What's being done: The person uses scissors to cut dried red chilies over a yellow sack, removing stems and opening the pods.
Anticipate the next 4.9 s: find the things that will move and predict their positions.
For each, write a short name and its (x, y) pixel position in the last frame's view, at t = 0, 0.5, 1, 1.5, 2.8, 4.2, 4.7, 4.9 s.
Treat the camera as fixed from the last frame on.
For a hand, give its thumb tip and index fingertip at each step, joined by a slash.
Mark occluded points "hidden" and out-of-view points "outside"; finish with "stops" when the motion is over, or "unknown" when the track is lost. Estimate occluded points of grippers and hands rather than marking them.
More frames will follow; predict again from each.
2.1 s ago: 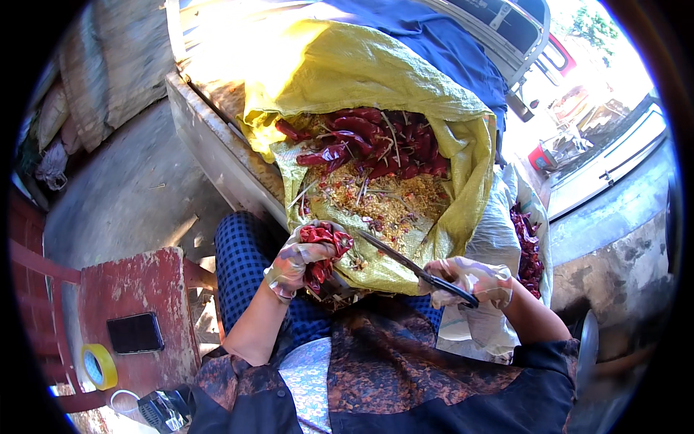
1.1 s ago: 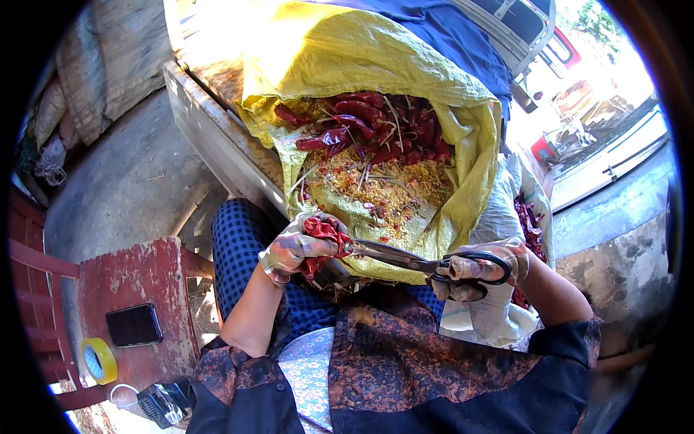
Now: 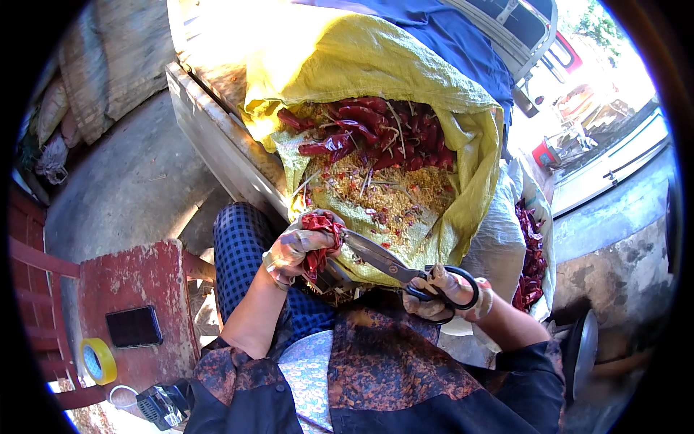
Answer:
black-handled metal scissors: (406, 276) (371, 283) (369, 274) (390, 274) (389, 240) (411, 210) stops
bunch of dried red chilies: (321, 237) (324, 240) (321, 233) (318, 234) (327, 241) (347, 219) (345, 212) (349, 217)
dark red chili with long stem: (324, 146) (324, 146) (324, 146) (324, 146) (324, 146) (342, 130) (379, 205) (369, 216)
left hand: (327, 241)/(337, 222) (311, 230)/(334, 217) (321, 224)/(332, 214) (324, 222)/(324, 223) (332, 231)/(335, 227) (342, 222)/(380, 190) (347, 203)/(361, 185) (347, 208)/(366, 192)
right hand: (436, 267)/(411, 306) (400, 278)/(356, 308) (362, 295)/(359, 293) (389, 276)/(385, 271) (398, 271)/(413, 244) (356, 135)/(346, 123) (392, 203)/(377, 170) (389, 223)/(364, 183)

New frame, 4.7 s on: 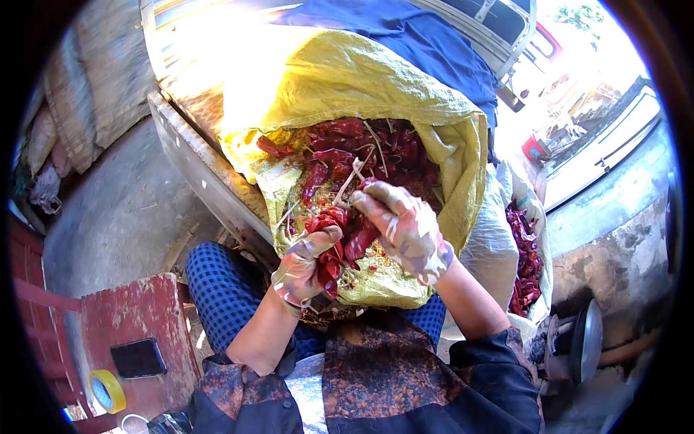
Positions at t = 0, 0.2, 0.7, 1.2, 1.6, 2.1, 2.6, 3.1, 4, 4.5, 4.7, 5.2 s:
bunch of dried red chilies: (330, 241) (334, 246) (349, 250) (345, 251) (341, 260) (335, 256) (339, 268) (341, 262) (320, 255) (349, 245) (368, 234) (544, 218)
dark red chili with long stem: (361, 234) (352, 246) hidden hidden hidden hidden hidden hidden hidden hidden hidden hidden
left hand: (331, 233)/(345, 211) (331, 238)/(350, 217) (360, 269)/(349, 230) (359, 266)/(348, 221) (356, 282)/(361, 236) (351, 275)/(352, 244) (354, 276)/(360, 249) (355, 273)/(354, 250) (305, 248)/(326, 234) (340, 279)/(352, 230) (363, 282)/(364, 226) (337, 255)/(354, 208)
right hand: (377, 228)/(358, 197) (375, 248)/(345, 211) (382, 222)/(372, 212) (374, 232)/(363, 215) (362, 251)/(354, 234) (357, 232)/(355, 230) (360, 251)/(355, 247) (372, 231)/(369, 233) (328, 291)/(345, 231) (346, 275)/(361, 219) (356, 262)/(382, 212) (540, 223)/(550, 214)

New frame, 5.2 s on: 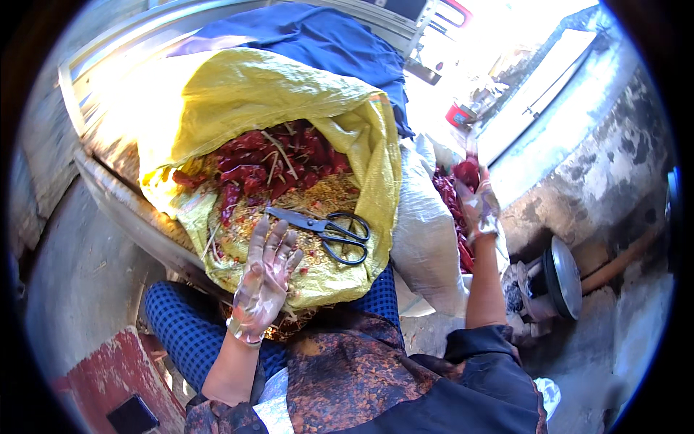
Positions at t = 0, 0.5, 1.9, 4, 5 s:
small bunch of dried red chilies: hidden hidden (196, 167) (278, 262) (235, 245)
left hand: (255, 268)/(266, 219) (252, 264)/(266, 228) (261, 248)/(277, 226) (286, 270)/(285, 255) (242, 251)/(249, 243)
right hand: (463, 180)/(472, 168) (351, 372)/(342, 356) (208, 175)/(211, 167) (278, 239)/(279, 245) (278, 226)/(274, 226)

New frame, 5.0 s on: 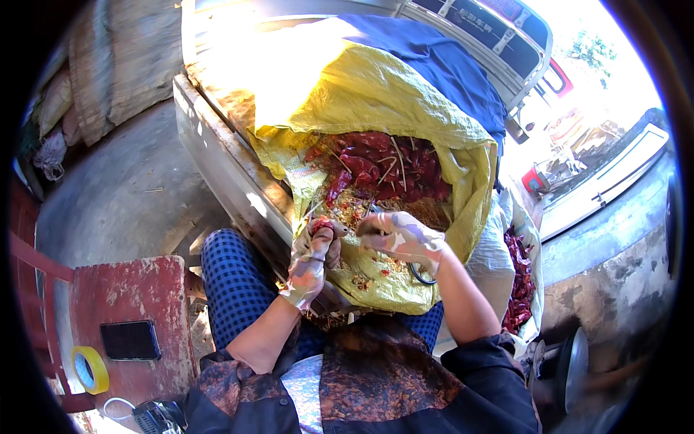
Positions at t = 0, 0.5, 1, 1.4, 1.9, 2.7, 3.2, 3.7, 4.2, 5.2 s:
small bunch of dried red chilies: (323, 229) (322, 234) (323, 224) (319, 230) (322, 234) (340, 254) (344, 252) (340, 249) (337, 245) (329, 245)
left hand: (329, 236)/(335, 232) (333, 246)/(336, 236) (322, 222)/(340, 216) (319, 235)/(328, 234) (325, 245)/(333, 236) (337, 254)/(350, 240) (343, 266)/(355, 256) (335, 256)/(339, 258) (336, 250)/(331, 263) (326, 255)/(334, 246)
right hand: (365, 227)/(360, 226) (313, 146)/(312, 142) (346, 209)/(339, 198) (346, 184)/(334, 175) (375, 198)/(367, 189) (355, 246)/(349, 233) (357, 248)/(353, 242) (358, 238)/(357, 236) (351, 239)/(351, 235) (423, 267)/(427, 246)

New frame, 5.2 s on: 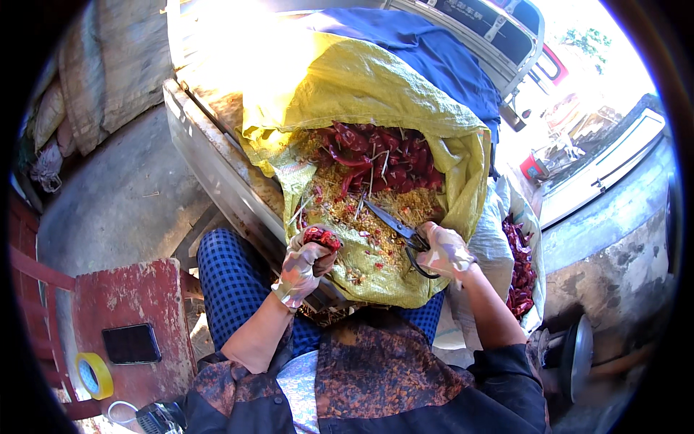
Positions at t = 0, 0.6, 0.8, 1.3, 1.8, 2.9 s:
black-handled metal scissors: (406, 232) (376, 252) (374, 253) (378, 256) (379, 263) (392, 241)
left hand: (320, 249)/(328, 240) (322, 244)/(320, 253) (322, 246)/(319, 254) (320, 254)/(322, 256) (319, 248)/(324, 240) (322, 248)/(321, 244)
right hand: (420, 259)/(424, 237) (384, 289)/(393, 243) (385, 285)/(394, 247) (384, 262)/(392, 255) (382, 293)/(397, 264) (395, 260)/(405, 252)

